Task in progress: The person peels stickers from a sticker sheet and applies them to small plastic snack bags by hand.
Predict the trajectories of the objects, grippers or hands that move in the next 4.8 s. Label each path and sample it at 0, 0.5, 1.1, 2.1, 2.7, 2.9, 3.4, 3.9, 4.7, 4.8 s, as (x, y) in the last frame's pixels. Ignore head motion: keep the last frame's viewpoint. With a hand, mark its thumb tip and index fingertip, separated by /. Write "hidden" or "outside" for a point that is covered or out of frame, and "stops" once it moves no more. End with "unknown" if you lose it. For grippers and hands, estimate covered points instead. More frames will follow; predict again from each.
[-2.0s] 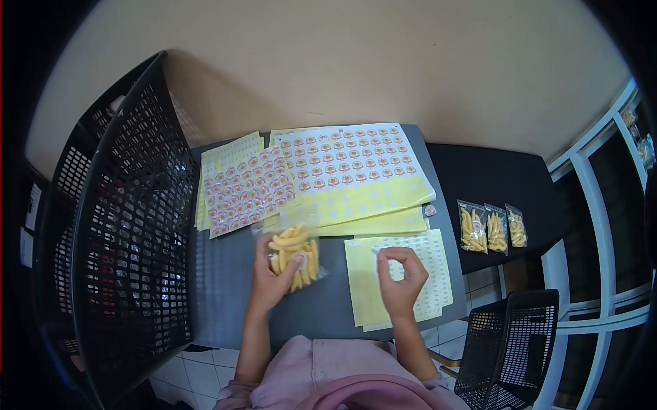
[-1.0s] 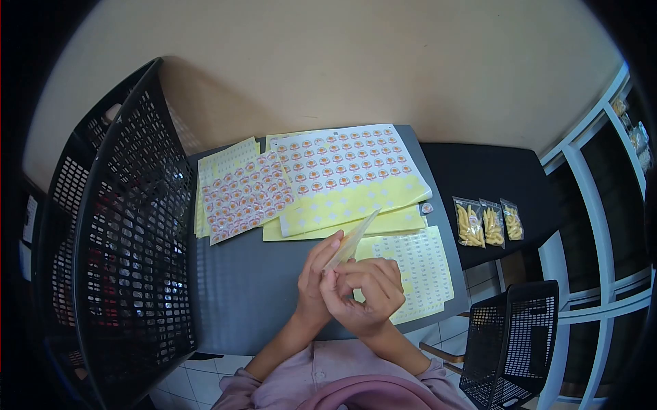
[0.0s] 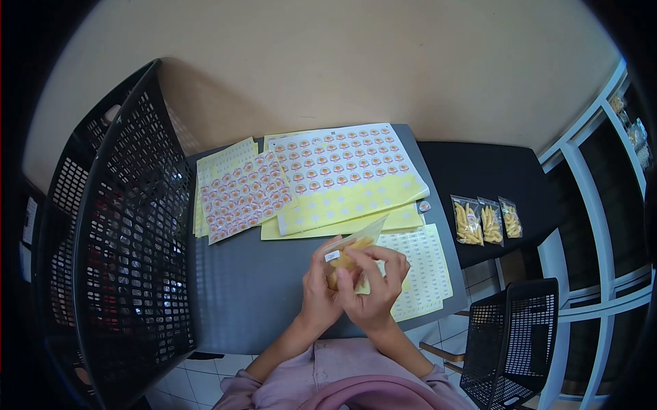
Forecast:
clear bag of yellow snack sticks: (352, 251) (352, 247) (346, 290) (342, 309) (341, 309) (341, 311) (344, 309) (347, 298) (354, 294) (356, 287)
small white label sticker: (332, 255) (333, 257) (351, 248) (347, 265) (347, 268) (349, 271) (350, 269) (350, 267) (347, 263) hidden
left hand: (360, 270)/(338, 240) (356, 266)/(341, 242) (353, 286)/(347, 254) (345, 272)/(353, 270) (341, 271)/(353, 271) (337, 273)/(355, 272) (340, 271)/(354, 273) (343, 260)/(355, 271) (345, 258)/(358, 265) (342, 253)/(357, 259)
right hand: (337, 270)/(347, 253) (337, 264)/(342, 253) (359, 256)/(355, 249) (362, 280)/(362, 275) (363, 282)/(361, 276) (365, 283)/(362, 276) (364, 282)/(357, 273) (374, 282)/(369, 269) (366, 263)/(375, 228) (375, 260)/(392, 223)

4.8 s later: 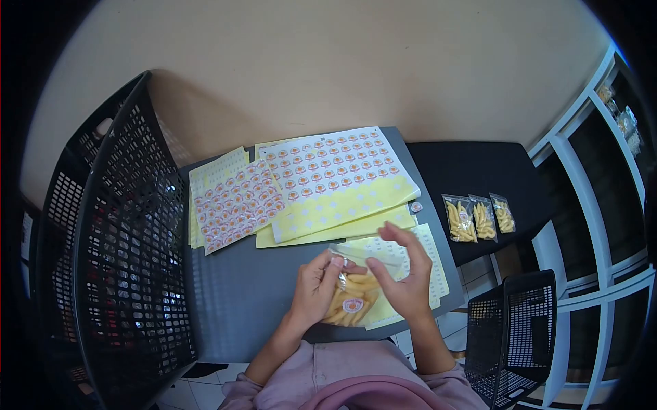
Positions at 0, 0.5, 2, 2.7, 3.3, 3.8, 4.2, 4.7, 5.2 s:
clear bag of yellow snack sticks: (353, 290) (352, 284) (538, 226) (517, 208) (517, 208) (517, 208) (517, 208) (517, 208) (506, 191)
clear bag of yellow snack sticks: (459, 219) (459, 219) (459, 219) (459, 219) (466, 219) (437, 137) (431, 123) stops
clear bag of yellow snack sticks: (483, 219) (483, 219) (483, 219) (483, 219) (486, 219) (492, 175) (444, 137) (457, 129) (457, 129)
clear bag of yellow snack sticks: (502, 214) (502, 214) (502, 214) (502, 209) (502, 212) (502, 212) (502, 212) (503, 213) (460, 166)
small white label sticker: hidden hidden hidden hidden hidden (513, 190) (513, 190) (513, 190) (499, 174)
left hand: (338, 257)/(352, 262) (334, 248)/(344, 250) (482, 306)/(478, 288) (408, 344)/(401, 337) (470, 230)/(450, 206) (435, 151)/(426, 139) (422, 143)/(414, 133) (502, 207)/(487, 194) (457, 171)/(456, 160)
right hand: (370, 262)/(385, 226) (348, 304)/(368, 273) (546, 242)/(545, 237) (506, 217)/(510, 211) (493, 233)/(494, 219) (494, 192)/(493, 186) (450, 151)/(448, 146) (524, 204)/(530, 199) (512, 197)/(513, 191)

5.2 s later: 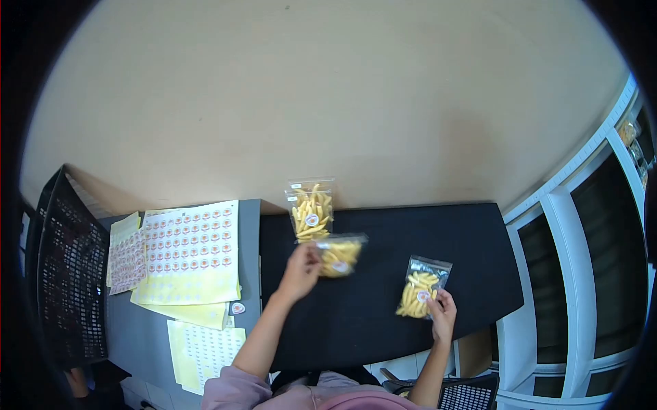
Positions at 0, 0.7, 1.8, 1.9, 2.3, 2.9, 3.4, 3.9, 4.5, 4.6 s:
clear bag of yellow snack sticks: (422, 289) (315, 238) (314, 246) stops
clear bag of yellow snack sticks: (312, 216) (312, 216) hidden hidden hidden hidden hidden (319, 225) (325, 218) (328, 219)
clear bag of yellow snack sticks: (338, 255) (315, 213) hidden hidden hidden hidden hidden (317, 228) stops
small white label sticker: (416, 264) (302, 223) hidden hidden hidden hidden hidden hidden hidden hidden
left hand: (322, 266)/(321, 251) (293, 248)/(280, 231) outside unknown
right hand: (428, 300)/(435, 290) (326, 249)/(337, 237) outside outside (119, 362)/(113, 361) (145, 376)/(138, 375) outside outside outside/(404, 403) outside/(400, 404)

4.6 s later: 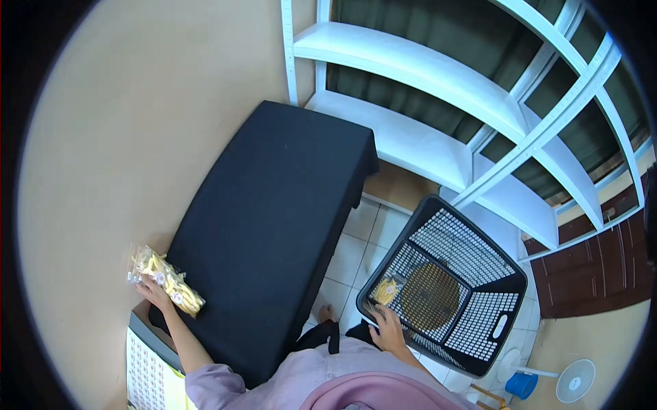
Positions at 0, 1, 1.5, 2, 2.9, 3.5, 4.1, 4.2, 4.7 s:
clear bag of yellow snack sticks: (184, 296) (274, 256) (270, 251) (292, 240) (287, 237) hidden hidden hidden hidden
clear bag of yellow snack sticks: (145, 262) (243, 310) (241, 304) (256, 292) (255, 289) hidden hidden hidden hidden
clear bag of yellow snack sticks: (159, 273) (252, 284) (250, 278) (270, 268) (268, 264) hidden hidden hidden hidden
clear bag of yellow snack sticks: (170, 284) (268, 274) (265, 269) (284, 258) (281, 254) hidden hidden hidden hidden
clear bag of yellow snack sticks: (387, 290) (387, 292) (389, 290) (401, 314) (426, 314) (456, 335) (482, 244) (478, 234) (448, 105)
left hand: (141, 276)/(140, 273) (231, 290)/(243, 278) (235, 282)/(244, 273) (247, 276)/(249, 268) (252, 273)/(248, 270) unknown
right hand: (371, 327)/(373, 311) (385, 292)/(401, 297) (392, 285)/(397, 286) (411, 326)/(412, 319) (429, 329)/(433, 323) (451, 347)/(455, 342) (500, 266)/(491, 254) (495, 252)/(485, 240) (464, 100)/(448, 94)

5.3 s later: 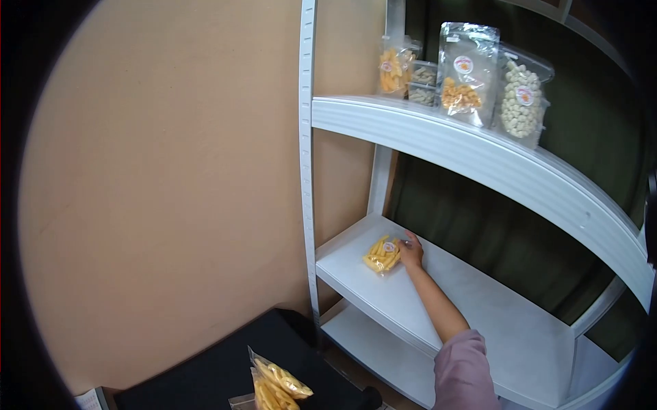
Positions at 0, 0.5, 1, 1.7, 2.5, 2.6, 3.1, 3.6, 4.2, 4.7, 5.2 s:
clear bag of yellow snack sticks: hidden hidden (320, 348) (343, 270) (339, 257) stops
clear bag of yellow snack sticks: hidden hidden (285, 401) (279, 402) (278, 402) (278, 403) (269, 378) (278, 400) (273, 403) (279, 405) (273, 398)
clear bag of yellow snack sticks: hidden hidden (304, 376) (301, 381) (300, 382) (300, 383) (289, 350) (307, 367) (310, 368) (309, 363) (382, 278)
clear bag of yellow snack sticks: hidden hidden (313, 363) (311, 369) (312, 372) (312, 373) (301, 337) (314, 331) (395, 242) stops
clear bag of yellow snack sticks: (385, 253) (371, 235) stops
right hand: (398, 240)/(407, 231) (380, 223)/(385, 223) (308, 334)/(302, 313) (345, 268)/(360, 240) (335, 261)/(348, 251) (331, 267)/(341, 252) (302, 322)/(307, 297) (332, 334)/(321, 304) (401, 244)/(407, 238) (349, 286)/(345, 273) (380, 274)/(394, 253)

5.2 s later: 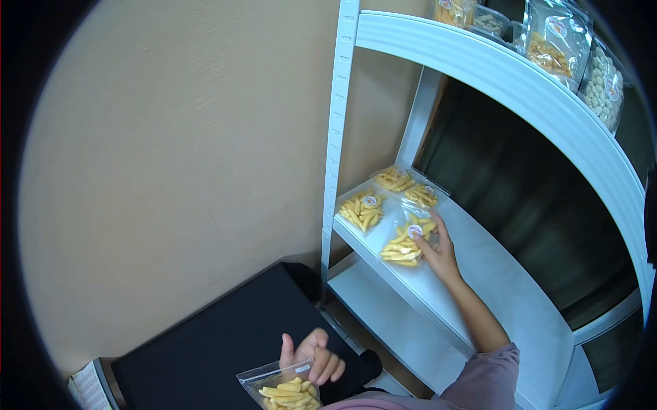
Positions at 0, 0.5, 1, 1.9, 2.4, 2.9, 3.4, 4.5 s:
clear bag of yellow snack sticks: (284, 389) (306, 367) (320, 350) (457, 206) (451, 217) (441, 240) (441, 240) hidden
clear bag of yellow snack sticks: (409, 239) (402, 241) (388, 231) (395, 227) (395, 227) (395, 227) (395, 227) hidden
left hand: (279, 331)/(315, 342) (283, 311)/(302, 318) (281, 299)/(296, 307) (257, 333)/(271, 332) (250, 362)/(261, 359) (243, 403)/(243, 402) outside/(268, 407) unknown
right hand: (414, 238)/(430, 214) (395, 261)/(402, 232) (382, 246)/(393, 218) (464, 213)/(477, 199) (459, 222)/(471, 216) (267, 407)/(269, 404) outside outside

